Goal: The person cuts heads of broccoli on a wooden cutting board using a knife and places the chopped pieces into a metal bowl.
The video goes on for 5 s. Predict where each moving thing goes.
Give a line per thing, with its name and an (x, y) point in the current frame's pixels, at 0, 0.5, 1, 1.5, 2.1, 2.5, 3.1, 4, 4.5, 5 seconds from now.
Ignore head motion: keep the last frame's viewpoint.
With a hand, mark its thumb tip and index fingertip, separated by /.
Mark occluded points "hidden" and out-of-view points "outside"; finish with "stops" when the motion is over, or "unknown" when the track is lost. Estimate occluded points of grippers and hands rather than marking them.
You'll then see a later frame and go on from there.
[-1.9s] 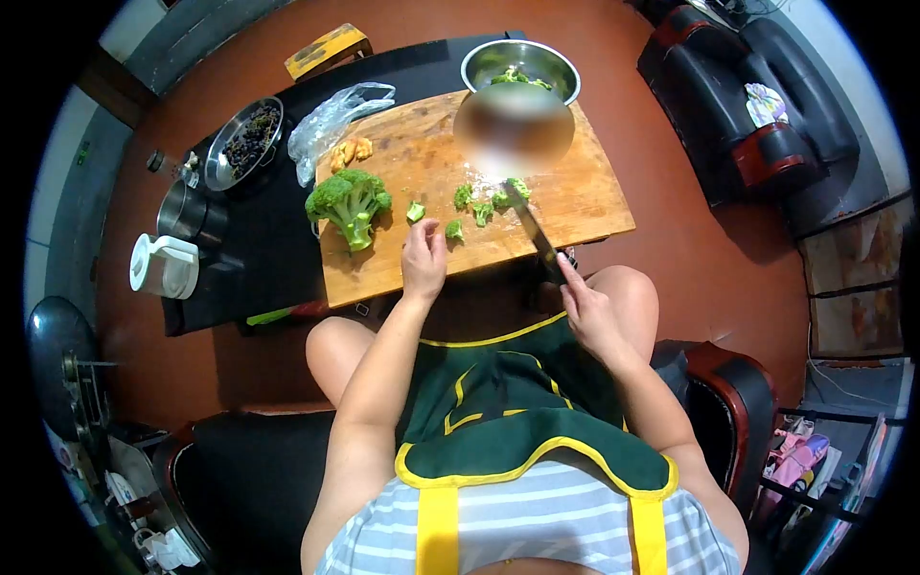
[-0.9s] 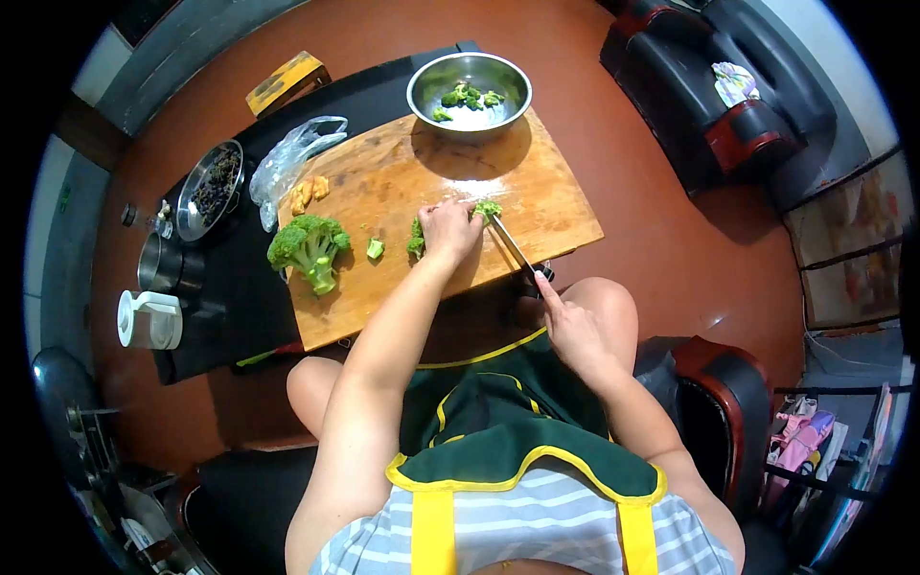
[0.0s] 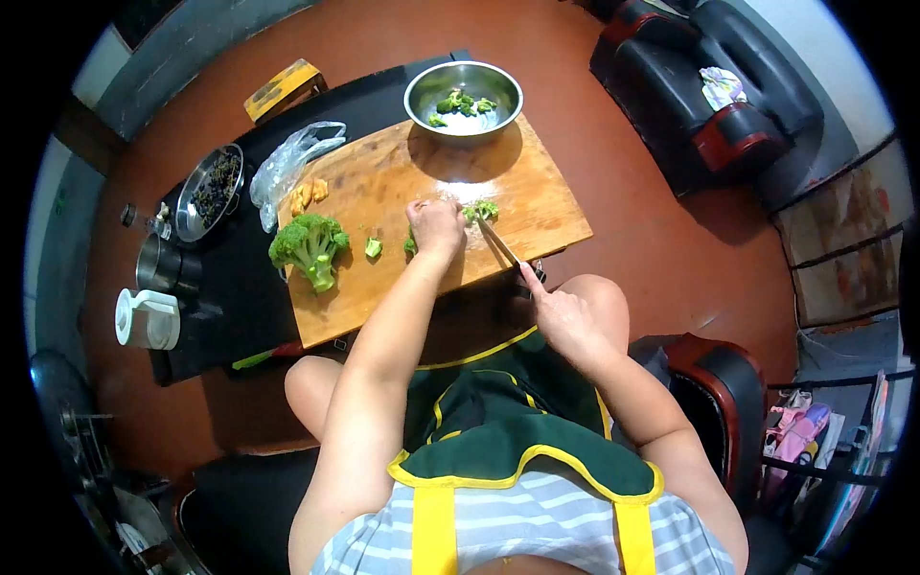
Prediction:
kitchen knife: (507, 253) (524, 254) (475, 254) (495, 109) (484, 217) (475, 240) (386, 280) (453, 274) (482, 197) (492, 201)
broccoli head with stalk: (310, 249) (310, 249) (310, 249) (310, 249) (310, 249) (310, 249) (310, 244) (390, 210) (321, 229) (332, 241)
bunch of chopped broccoli pieces: (477, 213) (458, 221) (449, 199) (460, 91) (460, 110) stops
left hand: (458, 215)/(459, 213) (427, 230)/(407, 214) (463, 194)/(452, 191) (470, 74)/(455, 68) (367, 241)/(370, 228) (370, 203)/(368, 193) (333, 259)/(264, 265) (387, 235)/(371, 216) (317, 257)/(300, 244) (332, 267)/(312, 253)
right hand: (545, 306)/(533, 261) (540, 279)/(536, 253) (485, 271)/(483, 244) (508, 133)/(505, 112) (507, 251)/(499, 218) (503, 291)/(495, 256) (423, 323)/(404, 292) (496, 329)/(469, 293) (514, 227)/(499, 200) (815, 300)/(788, 255)

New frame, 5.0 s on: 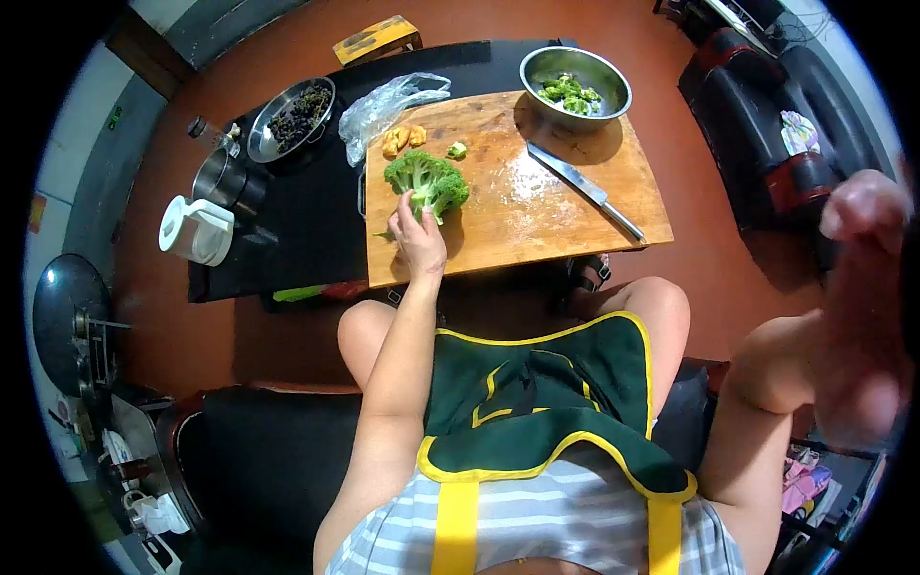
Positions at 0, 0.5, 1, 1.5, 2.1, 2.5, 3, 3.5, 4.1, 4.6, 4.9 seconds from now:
broccoli head with stalk: (427, 185) (428, 184) (436, 183) (433, 184) (446, 178) (437, 185) (434, 185) (430, 182) (429, 182) (441, 189) (445, 198)
left hand: (427, 209)/(408, 191) (429, 211)/(409, 192) (447, 218)/(422, 189) (453, 223)/(431, 192) (455, 217)/(430, 195) (446, 220)/(422, 195) (450, 226)/(430, 197) (445, 220)/(421, 195) (443, 222)/(421, 195) (443, 213)/(423, 191) (442, 212)/(423, 191)
right hand: (885, 284)/(871, 255) (849, 244)/(848, 240) (499, 224)/(497, 213) (463, 201)/(464, 190) (377, 219)/(367, 195) (475, 179)/(468, 164) (454, 189)/(467, 185) (454, 195)/(459, 195) (452, 199)/(461, 197) (374, 170)/(379, 163) (366, 175)/(374, 170)

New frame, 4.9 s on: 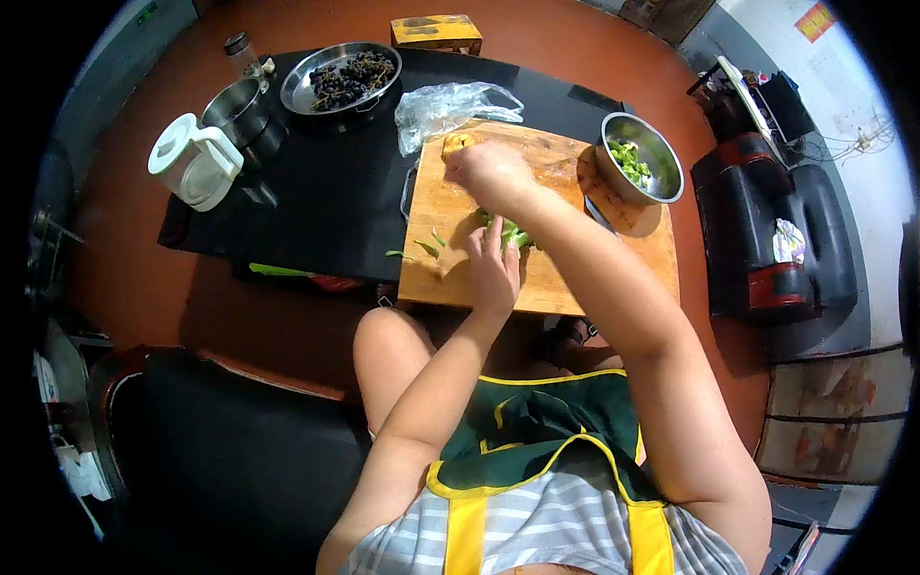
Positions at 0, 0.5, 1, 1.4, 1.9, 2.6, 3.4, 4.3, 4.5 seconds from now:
kitchen knife: (599, 218) (627, 256) (633, 300) (621, 292) (610, 283) (614, 268) (602, 286) (611, 284) (610, 288)
broccoli head with stalk: (507, 230) (540, 217) (587, 208) (589, 204) (582, 204) (551, 201) (567, 219) (558, 207) (565, 211)
left hand: (511, 246)/(497, 218) (529, 249)/(516, 221) (581, 237)/(573, 209) (580, 232)/(574, 203) (571, 236)/(565, 207) (532, 216)/(516, 198) (540, 221)/(542, 223) (536, 217)/(533, 208) (544, 224)/(537, 213)
right hand: (453, 180)/(459, 177) (640, 295)/(645, 265) (629, 361)/(646, 328) (622, 352)/(631, 318) (607, 342)/(615, 306) (635, 298)/(629, 283) (617, 350)/(623, 313) (616, 346)/(621, 303) (617, 347)/(621, 303)

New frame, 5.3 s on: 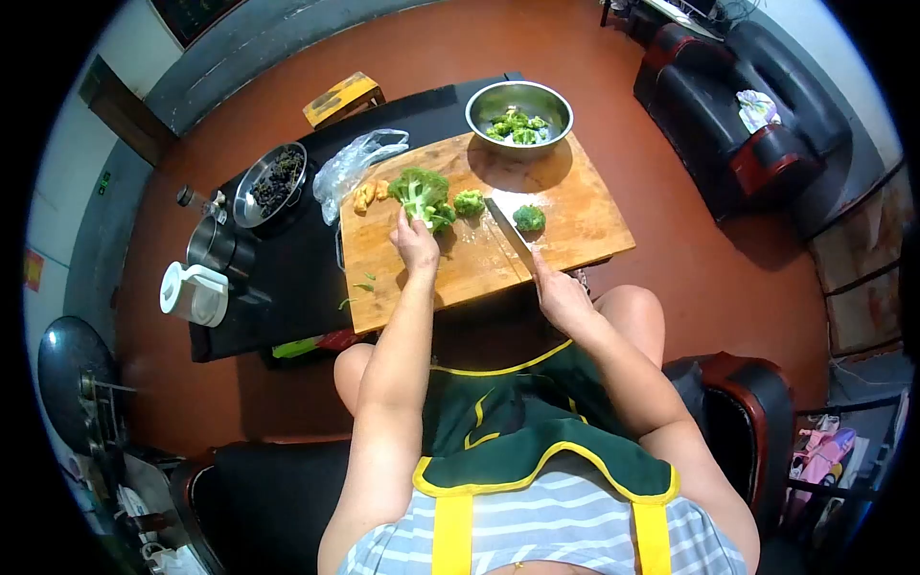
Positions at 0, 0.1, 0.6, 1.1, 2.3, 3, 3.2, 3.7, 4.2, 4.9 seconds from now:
kitchen knife: (517, 241) (519, 236) (481, 253) (477, 247) (526, 235) (508, 262) (509, 253) (487, 261) (473, 263) (468, 262)
broccoli head with stalk: (421, 197) (423, 202) (432, 206) (429, 205) (401, 226) (401, 227) (401, 227) (401, 227) (401, 222) (426, 220)
left hand: (416, 216)/(400, 207) (409, 214)/(410, 208) (405, 211)/(406, 211) (435, 220)/(409, 216) (411, 247)/(386, 240) (458, 253)/(460, 250) (446, 266)/(451, 259) (373, 257)/(362, 246) (414, 246)/(381, 235) (432, 255)/(414, 234)
right hand: (539, 278)/(540, 248) (541, 279)/(542, 246) (531, 309)/(511, 267) (520, 298)/(503, 258) (548, 274)/(547, 245) (548, 299)/(536, 267) (551, 293)/(539, 261) (526, 298)/(517, 270) (518, 307)/(503, 274) (510, 313)/(493, 271)

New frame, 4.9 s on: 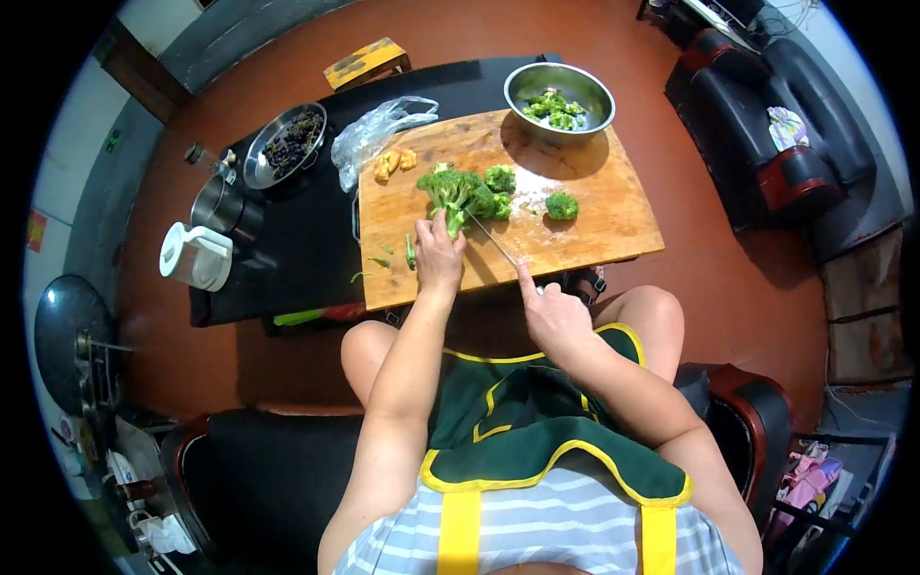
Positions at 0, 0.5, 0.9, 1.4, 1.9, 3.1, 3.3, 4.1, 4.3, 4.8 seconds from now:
kitchen knife: (500, 247) (498, 250) (514, 237) (498, 255) (485, 244) (481, 241) (480, 240) (504, 244) (480, 255) (468, 238)
broccoli head with stalk: (456, 197) (430, 195) (438, 198) (445, 198) (445, 197) (440, 191) (435, 192) (431, 208) (435, 207) (439, 205)
small broccoli floret: (500, 206) (500, 206) (520, 192) stops
large broccoli floret: hidden (481, 207) (498, 190) (505, 216) stops
left hand: (459, 234)/(442, 211) (439, 224)/(417, 212) (416, 225)/(410, 214) (443, 219)/(433, 207) (446, 219)/(438, 215) (447, 216)/(439, 209) (439, 215)/(433, 208) (416, 214)/(412, 211) (430, 217)/(416, 211) (435, 221)/(419, 212)
right hand: (539, 305)/(526, 260) (539, 296)/(523, 257) (543, 277)/(538, 242) (542, 312)/(526, 272) (532, 299)/(514, 255) (513, 291)/(501, 248) (517, 293)/(504, 252) (534, 300)/(530, 259) (530, 308)/(511, 269) (518, 291)/(496, 249)

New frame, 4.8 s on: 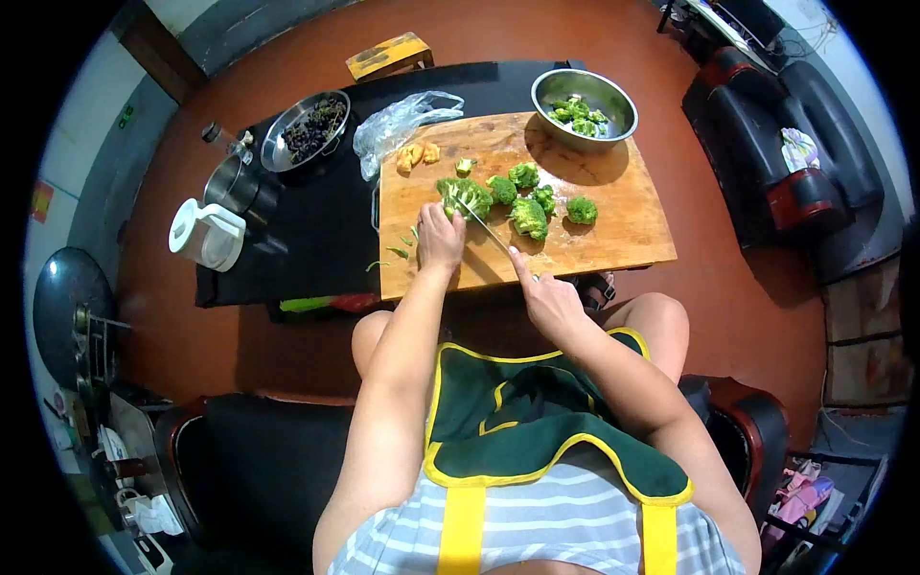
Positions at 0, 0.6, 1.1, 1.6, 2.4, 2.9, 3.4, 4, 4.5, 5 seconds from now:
kitchen knife: (492, 234) (485, 229) (509, 221) (501, 247) (472, 228) (470, 216) (483, 233) (468, 225) (492, 233) (521, 210)
broccoli head with stalk: (463, 200) (458, 199) (453, 194) (464, 207) (449, 211) (443, 212) (437, 213) (429, 211) (409, 200) (404, 198)
small broccoli floret: (543, 200) (543, 200) (543, 200) (543, 200) (543, 200) (543, 200) (543, 200) (543, 200) (543, 200) (561, 191)
large broccoli floret: (529, 218) (529, 218) (529, 218) (529, 218) (529, 218) (529, 218) (529, 218) (529, 218) (535, 217) (556, 206)
broccoli floret: (502, 190) (502, 190) (515, 181) (512, 185) (512, 185) (512, 185) (512, 185) (512, 185) (515, 184) (532, 172)
broccoli floret: hidden hidden hidden hidden (486, 205) (486, 205) (486, 205) (486, 205) (502, 215) (532, 195)
left hand: (458, 215)/(442, 206) (446, 201)/(434, 200) (445, 194)/(429, 190) (443, 198)/(443, 195) (427, 197)/(431, 207) (455, 211)/(420, 195) (445, 234)/(428, 196) (437, 225)/(422, 197) (412, 199)/(387, 189) (454, 167)/(454, 154)
right hand: (537, 290)/(518, 247) (526, 280)/(509, 239) (536, 267)/(532, 227) (540, 310)/(526, 265) (513, 283)/(495, 242) (508, 259)/(489, 223) (520, 291)/(508, 246) (498, 274)/(487, 230) (531, 284)/(515, 240) (563, 260)/(544, 221)

